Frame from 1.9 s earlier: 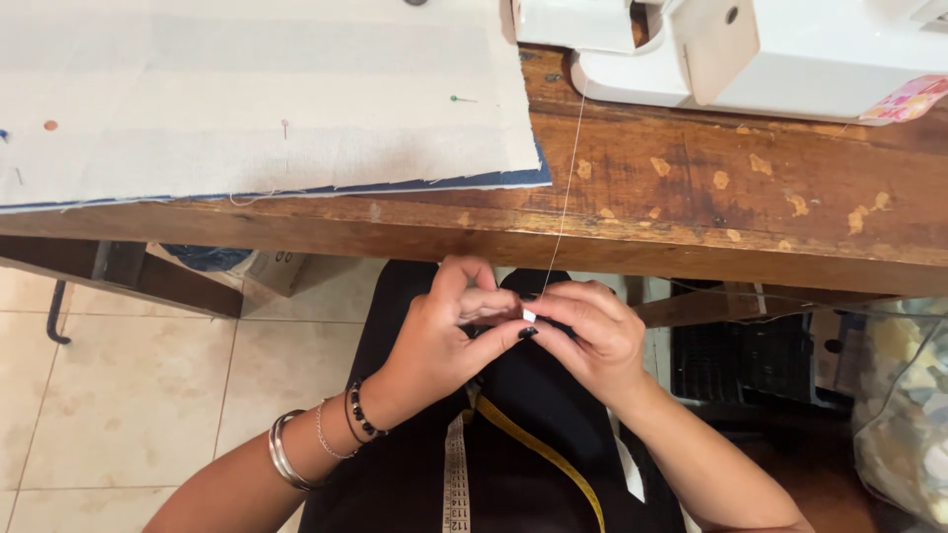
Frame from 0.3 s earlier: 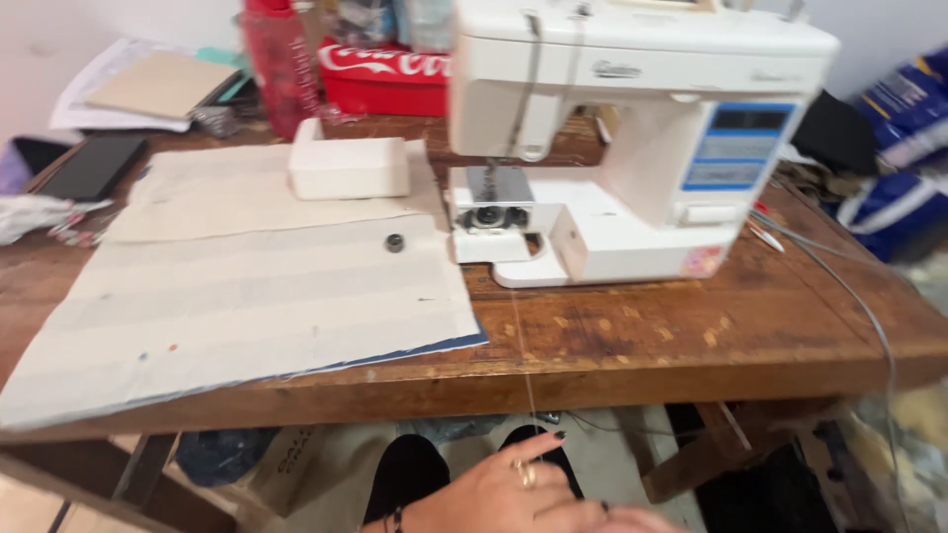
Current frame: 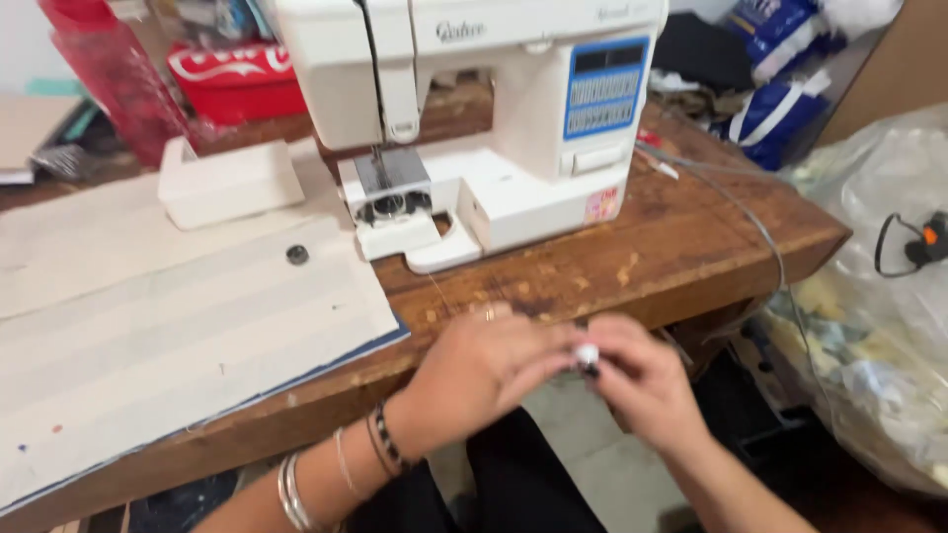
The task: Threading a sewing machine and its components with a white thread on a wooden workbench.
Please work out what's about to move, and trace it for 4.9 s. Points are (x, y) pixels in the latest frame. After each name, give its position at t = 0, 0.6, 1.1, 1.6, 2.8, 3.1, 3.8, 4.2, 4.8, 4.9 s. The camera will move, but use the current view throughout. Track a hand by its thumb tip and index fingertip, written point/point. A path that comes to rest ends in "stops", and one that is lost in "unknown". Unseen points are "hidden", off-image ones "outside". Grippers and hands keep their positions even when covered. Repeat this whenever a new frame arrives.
bobbin of white thread: (587, 355) (429, 115) (418, 159) (408, 169) (404, 168) (409, 162) (407, 166) (411, 163) stops
left hand: (568, 368)/(582, 337) (412, 110)/(414, 108) (390, 167)/(397, 145) (393, 173)/(401, 162) (393, 177)/(397, 166) (394, 174)/(398, 161) (396, 177)/(396, 166) (398, 178)/(398, 165) (389, 169)/(398, 163) (385, 166)/(400, 164)
right hand: (585, 367)/(578, 344) (429, 125)/(430, 101) (426, 164)/(425, 146) (417, 176)/(408, 155) (415, 166)/(400, 150) (421, 169)/(413, 151) stops

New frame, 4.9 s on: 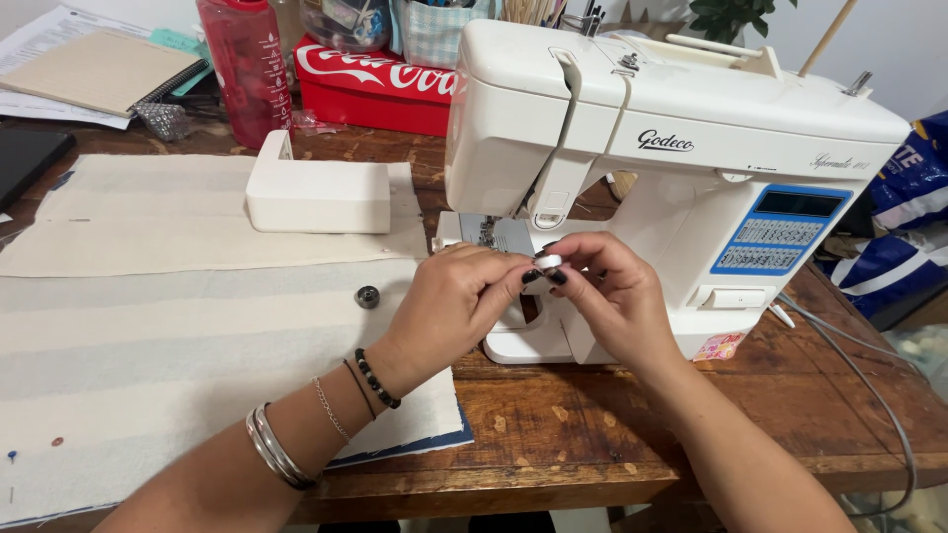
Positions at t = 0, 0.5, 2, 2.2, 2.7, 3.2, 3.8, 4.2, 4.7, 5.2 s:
bobbin of white thread: (548, 262) hidden (576, 285) (571, 296) (567, 284) (566, 272) (552, 277) (543, 280) (550, 299) (546, 283)
left hand: (527, 270)/(539, 268) (537, 293)/(531, 284) (559, 305)/(567, 293) (562, 301)/(577, 288) (549, 278)/(563, 288) (543, 269)/(555, 272) (552, 310)/(572, 315) (542, 309)/(522, 309) (545, 310)/(561, 303) (519, 287)/(526, 290)
right hand: (556, 270)/(553, 249) (540, 288)/(541, 266) (569, 296)/(576, 270) (564, 309)/(566, 284) (554, 293)/(558, 269) (557, 283)/(560, 256) (531, 304)/(543, 289) (552, 278)/(553, 267) (531, 301)/(539, 281) (537, 284)/(546, 269)

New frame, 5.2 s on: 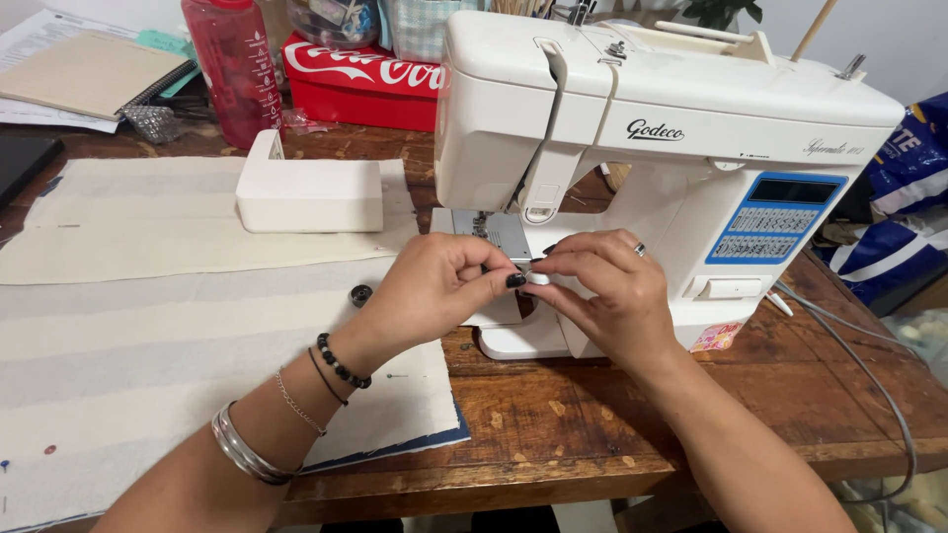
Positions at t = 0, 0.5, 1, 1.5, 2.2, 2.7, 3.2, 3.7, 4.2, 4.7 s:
left hand: (511, 282)/(520, 285) (507, 304)/(517, 300) (492, 279)/(507, 281) (495, 275)/(510, 295) (504, 272)/(513, 297) (522, 288)/(537, 288) (529, 298)/(526, 286) (530, 282)/(544, 280) (532, 310)/(515, 292) (536, 310)/(514, 303)
right hand: (531, 278)/(539, 263) (533, 274)/(535, 264) (539, 267)/(537, 252) (543, 275)/(549, 253) (539, 273)/(542, 255) (547, 276)/(549, 260) (532, 292)/(534, 273) (535, 289)/(541, 270) (522, 302)/(528, 283) (520, 308)/(524, 289)

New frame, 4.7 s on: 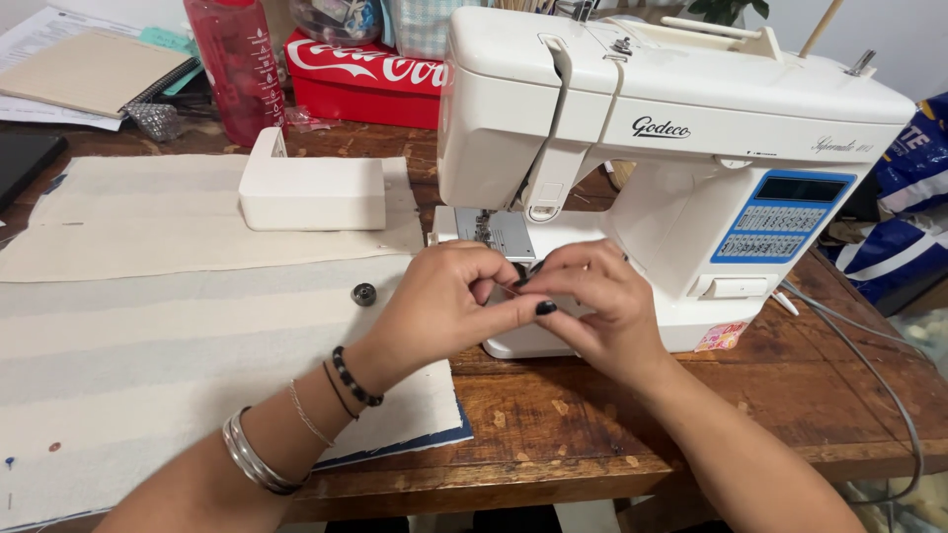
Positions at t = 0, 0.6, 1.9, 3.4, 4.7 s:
bobbin of white thread: hidden (580, 328) outside outside outside
left hand: (540, 305)/(518, 299) (536, 310)/(557, 318) outside outside outside
right hand: (523, 303)/(528, 284) (578, 332)/(586, 314) outside outside outside

